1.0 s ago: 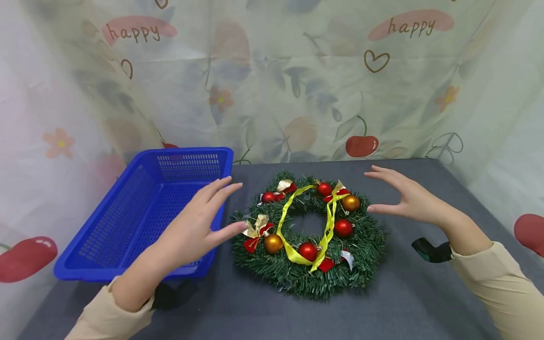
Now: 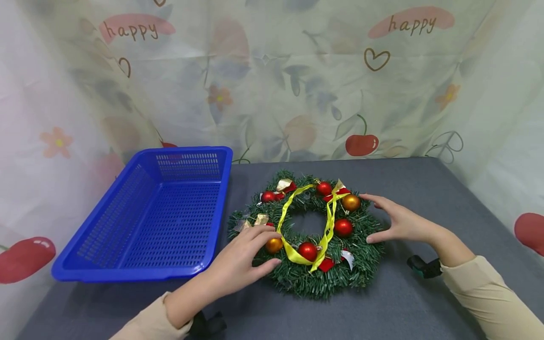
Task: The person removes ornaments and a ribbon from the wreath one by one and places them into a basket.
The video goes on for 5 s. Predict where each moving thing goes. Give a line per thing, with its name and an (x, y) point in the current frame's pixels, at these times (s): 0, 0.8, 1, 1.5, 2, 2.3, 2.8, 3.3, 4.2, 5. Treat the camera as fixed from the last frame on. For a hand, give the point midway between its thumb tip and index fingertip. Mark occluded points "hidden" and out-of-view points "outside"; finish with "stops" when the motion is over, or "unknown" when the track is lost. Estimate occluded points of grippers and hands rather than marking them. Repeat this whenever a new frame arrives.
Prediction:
gold ball ornament: (274, 243) (274, 243) (274, 243) (275, 243) (275, 248) (279, 251) (280, 250) (280, 249) (269, 226) (250, 205)
left hand: (281, 246) (280, 244) (280, 244) (281, 243) (280, 245) (283, 248) (285, 247) (284, 245) (274, 226) (254, 206)

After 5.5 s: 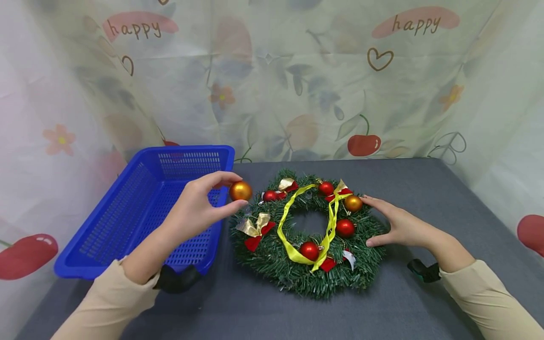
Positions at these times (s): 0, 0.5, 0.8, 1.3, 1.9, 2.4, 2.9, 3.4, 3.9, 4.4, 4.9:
gold ball ornament: (241, 192) (230, 183) (223, 177) (211, 171) (203, 169) (196, 171) (195, 175) (196, 180) (197, 221) stops
left hand: (244, 193) (234, 183) (227, 177) (216, 170) (208, 169) (201, 170) (200, 176) (202, 179) (201, 180) (205, 179) (227, 185)

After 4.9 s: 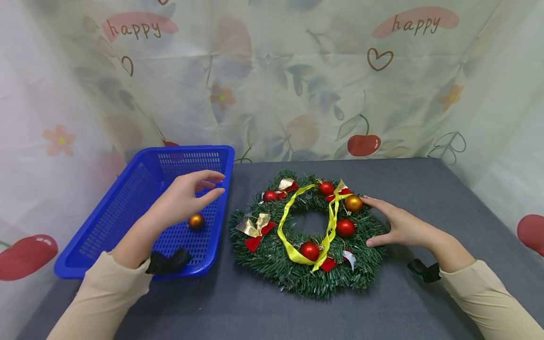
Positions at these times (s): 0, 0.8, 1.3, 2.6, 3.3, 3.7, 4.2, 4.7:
red ball ornament: (309, 251) (309, 251) (309, 251) (304, 248) (292, 243) (291, 242) (289, 240) (285, 235)
left hand: (227, 185) (291, 243) (312, 250) (308, 246) (297, 240) (295, 240) (295, 238) (291, 234)

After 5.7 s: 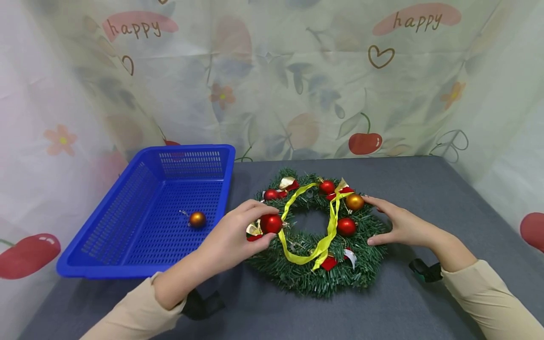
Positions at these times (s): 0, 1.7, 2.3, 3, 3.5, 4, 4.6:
red ball ornament: (271, 224) (215, 180) (203, 174) (197, 171) (197, 174) (198, 178) (199, 184)
left hand: (277, 223) (220, 180) (208, 173) (203, 170) (202, 173) (203, 177) (205, 182)

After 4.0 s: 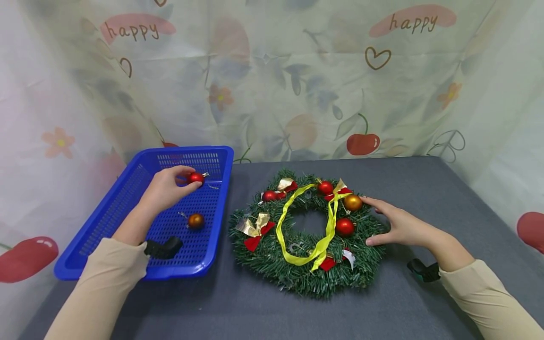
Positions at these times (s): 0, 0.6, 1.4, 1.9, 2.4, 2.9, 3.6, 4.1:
red ball ornament: (196, 179) (198, 185) (218, 180) stops
left hand: (201, 179) (203, 184) (218, 180) (255, 185) (274, 186) (278, 189) (275, 195) (272, 195)

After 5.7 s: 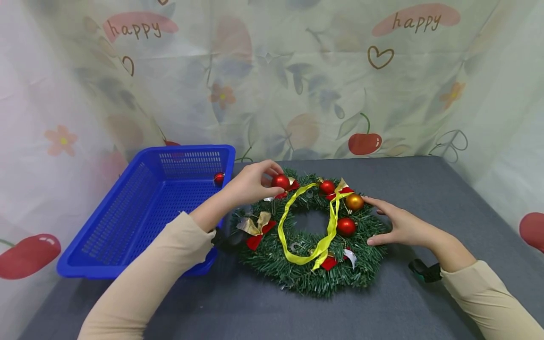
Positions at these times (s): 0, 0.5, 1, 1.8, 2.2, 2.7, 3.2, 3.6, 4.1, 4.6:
red ball ornament: (280, 182) (273, 178) (263, 179) (230, 172) (211, 168) (195, 167) (193, 173) (196, 179) (182, 197) (182, 197)
left hand: (283, 183) (276, 179) (265, 180) (230, 172) (213, 168) (198, 166) (196, 174) (200, 178) (203, 178) (242, 185)

